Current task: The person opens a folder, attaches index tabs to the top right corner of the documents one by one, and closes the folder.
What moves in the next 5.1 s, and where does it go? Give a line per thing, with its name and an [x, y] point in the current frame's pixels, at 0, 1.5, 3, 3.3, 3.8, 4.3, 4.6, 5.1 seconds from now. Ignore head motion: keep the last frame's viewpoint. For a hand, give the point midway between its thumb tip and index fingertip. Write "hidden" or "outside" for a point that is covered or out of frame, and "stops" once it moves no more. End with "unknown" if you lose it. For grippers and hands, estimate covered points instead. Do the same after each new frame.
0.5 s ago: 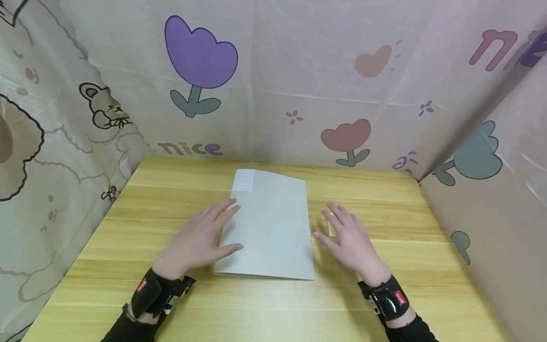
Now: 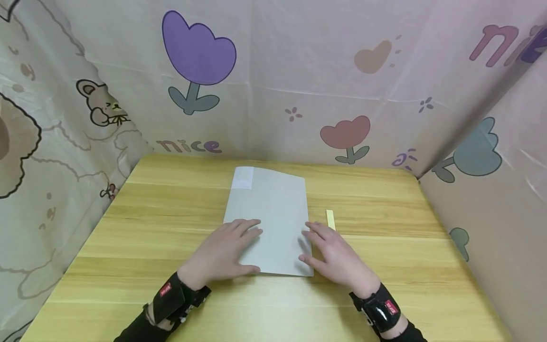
pale grey folder: [268, 220] [268, 218] [261, 210] [258, 203] [245, 213] [241, 212] [243, 212] [247, 212]
left hand: [255, 253] [260, 255] [268, 228] [257, 218] [224, 206] [179, 210] [184, 209] [192, 221]
right hand: [296, 247] [292, 262] [295, 224] [282, 240] [289, 255] [295, 257] [298, 257] [302, 255]

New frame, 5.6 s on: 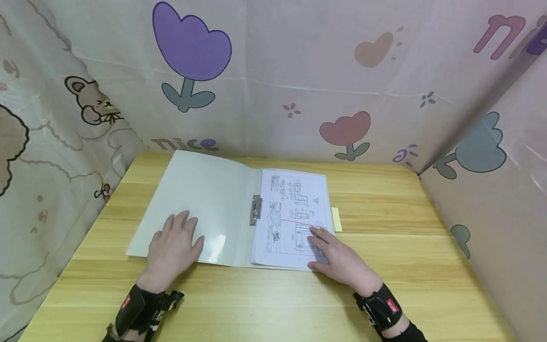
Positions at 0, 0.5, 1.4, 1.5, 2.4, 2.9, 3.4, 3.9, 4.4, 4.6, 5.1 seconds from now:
yellow index tab pad: [337, 219] [337, 219] [337, 219] [337, 219] [337, 219] [336, 219] [334, 211] [310, 195] [288, 189] [285, 189] [282, 189]
left hand: [190, 232] [190, 238] [189, 233] [190, 232] [243, 212] [275, 202] [279, 216] [279, 213] [279, 184] stops
right hand: [304, 255] [304, 254] [304, 253] [304, 252] [333, 220] [334, 221] [335, 218] [311, 201] [291, 198] [287, 200] [285, 200]

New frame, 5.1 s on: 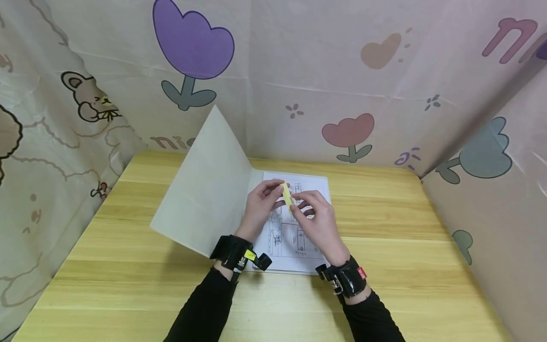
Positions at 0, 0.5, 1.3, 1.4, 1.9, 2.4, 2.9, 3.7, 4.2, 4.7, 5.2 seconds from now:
yellow index tab pad: [287, 196] [285, 200] [286, 203] [286, 203] [287, 206] [290, 211] [293, 217] [293, 217] [297, 222] [306, 255] [307, 282]
single yellow index tab: hidden hidden hidden hidden hidden [301, 204] [305, 203] [318, 196] [329, 195] [324, 200] [325, 207]
left hand: [278, 185] [277, 186] [281, 189] [280, 189] [282, 191] [287, 195] [291, 202] [291, 203] [287, 212] [296, 249] [299, 278]
right hand: [287, 203] [283, 219] [284, 220] [284, 219] [290, 214] [300, 206] [307, 203] [318, 198] [328, 200] [322, 208] [321, 212]

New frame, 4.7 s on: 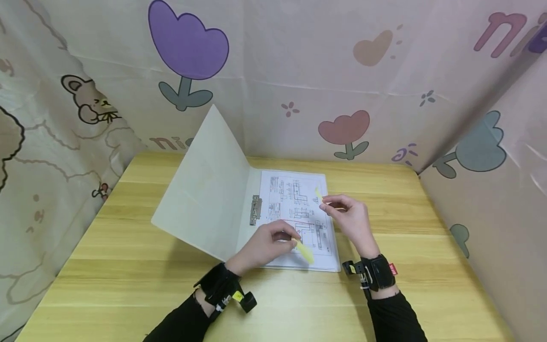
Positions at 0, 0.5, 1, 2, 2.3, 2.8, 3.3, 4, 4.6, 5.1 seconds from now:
yellow index tab pad: [303, 251] [305, 278] [303, 284] stops
single yellow index tab: [320, 197] [321, 204] [326, 197] [327, 181] [326, 184] [325, 186] stops
left hand: [293, 245] [296, 273] [286, 285] [295, 193] [301, 194] [301, 195] [301, 194] [301, 194] [312, 192] [312, 196]
right hand: [318, 205] [318, 208] [323, 201] [323, 182] [322, 185] [321, 187] [321, 189] stops

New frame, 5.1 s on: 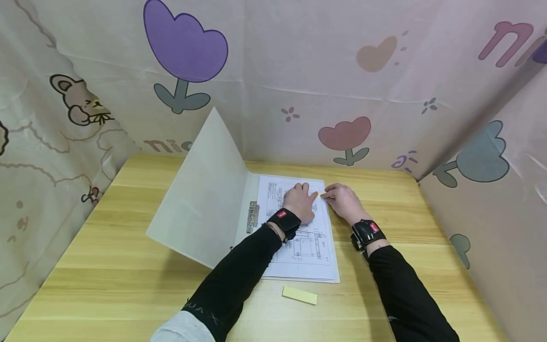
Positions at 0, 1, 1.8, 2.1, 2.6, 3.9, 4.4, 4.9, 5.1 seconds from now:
left hand: [311, 202] [311, 202] [308, 200] [308, 200] [308, 201] [290, 266] [290, 275] [289, 270] [287, 264]
right hand: [320, 199] [320, 199] [318, 198] [317, 200] [325, 201] [325, 227] stops

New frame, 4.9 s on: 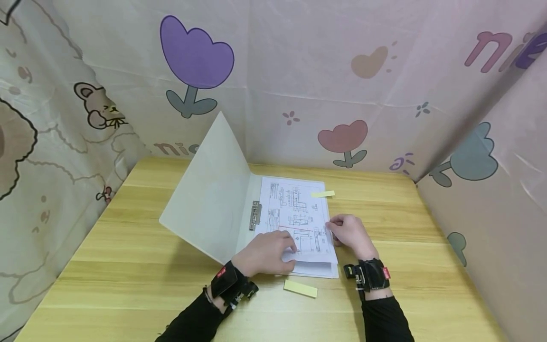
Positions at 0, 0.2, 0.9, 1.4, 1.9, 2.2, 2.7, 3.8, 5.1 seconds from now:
pale grey folder: [244, 210] [244, 210] [244, 210] [244, 210] [244, 210] [244, 210] [229, 212] [238, 209] [238, 209]
single yellow index tab: [323, 194] [323, 194] [320, 187] [324, 185] [280, 147] [244, 146] [226, 151] stops
printed drawing sheet with straight red line: [294, 221] [294, 219] [296, 217] [293, 208] [273, 198] [254, 201] [240, 202] [234, 201] [228, 201]
left hand: [290, 263] [288, 258] [293, 253] [276, 242] [251, 234] [231, 236] [212, 227] [254, 230] [252, 227]
right hand: [324, 226] [322, 227] [323, 221] [321, 213] [311, 223] [308, 229] [305, 233] [305, 231] [296, 298]

